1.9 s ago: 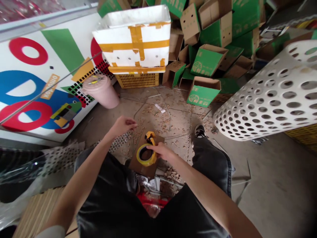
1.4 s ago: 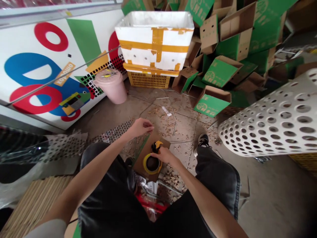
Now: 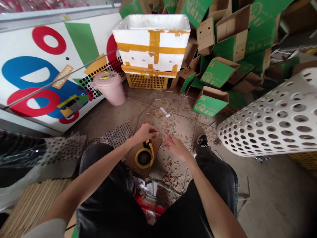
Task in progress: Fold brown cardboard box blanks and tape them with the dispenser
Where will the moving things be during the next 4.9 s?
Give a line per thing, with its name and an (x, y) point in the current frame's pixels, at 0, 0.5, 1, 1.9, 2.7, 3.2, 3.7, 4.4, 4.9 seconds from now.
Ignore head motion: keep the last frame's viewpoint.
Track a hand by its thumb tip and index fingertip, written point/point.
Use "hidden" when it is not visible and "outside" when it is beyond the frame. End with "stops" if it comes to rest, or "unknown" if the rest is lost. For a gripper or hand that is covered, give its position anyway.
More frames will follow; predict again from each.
left hand: (159, 134)/(158, 137) (157, 140)/(157, 144) (154, 143)/(154, 146) (161, 140)/(161, 143) (161, 140)/(162, 143) (160, 141)/(162, 143) (166, 143)/(165, 144) (170, 140)/(167, 139) (169, 136)/(166, 137)
right hand: (164, 138)/(161, 142) (161, 139)/(165, 145) (173, 135)/(171, 138) (168, 136)/(171, 140) (172, 132)/(170, 135) (175, 132)/(172, 133) (167, 137)/(167, 144) (166, 140)/(164, 145) (166, 136)/(166, 143)

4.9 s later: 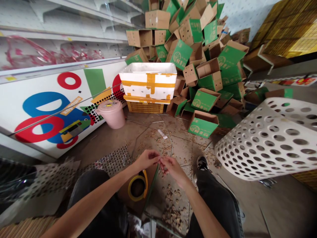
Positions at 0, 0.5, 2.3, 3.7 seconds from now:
yellow tape dispenser: (138, 186) (138, 186) (131, 160) (96, 150)
brown and green cardboard box: (138, 190) (138, 190) (134, 182) (127, 164)
left hand: (163, 158)/(160, 160) (159, 151)/(156, 156) (128, 163)/(129, 156) (111, 145)/(109, 137)
right hand: (160, 158)/(160, 165) (164, 160)/(161, 160) (147, 184)/(146, 180) (144, 166)/(145, 153)

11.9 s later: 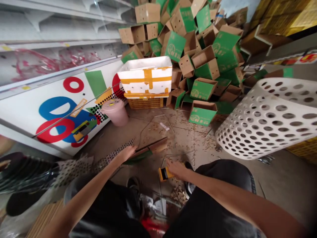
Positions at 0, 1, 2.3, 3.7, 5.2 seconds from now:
yellow tape dispenser: (166, 173) (159, 159) (169, 167) (165, 209) (165, 165)
brown and green cardboard box: (146, 151) (139, 150) (152, 157) (148, 167) (153, 166)
left hand: (135, 151)/(137, 150) (125, 151)/(125, 154) (135, 163)/(134, 166) (137, 145)/(135, 149) (147, 156)/(149, 158)
right hand: (175, 173)/(168, 166) (167, 159)/(161, 154) (170, 163)/(168, 160) (160, 199)/(159, 199) (161, 170)/(167, 167)

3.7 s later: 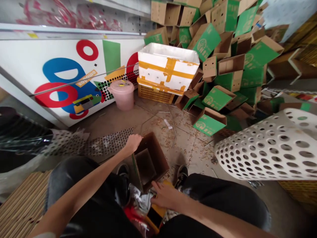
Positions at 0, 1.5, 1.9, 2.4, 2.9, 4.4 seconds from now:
yellow tape dispenser: (158, 210) (167, 166) (159, 161) (180, 150) (175, 157) (160, 156)
brown and green cardboard box: (149, 162) (153, 162) (154, 161) (154, 159) (151, 162) (152, 167)
left hand: (142, 137)/(139, 140) (149, 150)/(150, 153) (145, 161)/(145, 157) (157, 154)/(159, 152) (157, 154)/(160, 150) (151, 147)/(147, 148)
right hand: (156, 198)/(154, 198) (163, 171)/(169, 169) (159, 168)/(163, 164) (173, 148)/(183, 151) (174, 150)/(178, 153) (154, 156)/(162, 156)

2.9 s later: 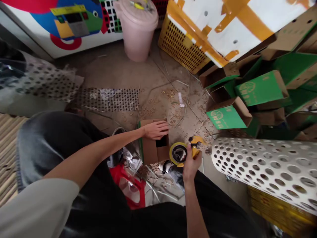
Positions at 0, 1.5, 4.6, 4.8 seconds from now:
yellow tape dispenser: (185, 151) (167, 143) (160, 144) (159, 142)
left hand: (163, 137)/(168, 134) (158, 125)/(153, 124) (165, 118)/(163, 116) (168, 125)/(170, 115)
right hand: (188, 145)/(189, 147) (161, 142)/(169, 144) (156, 147)/(165, 148) (156, 146)/(164, 147)

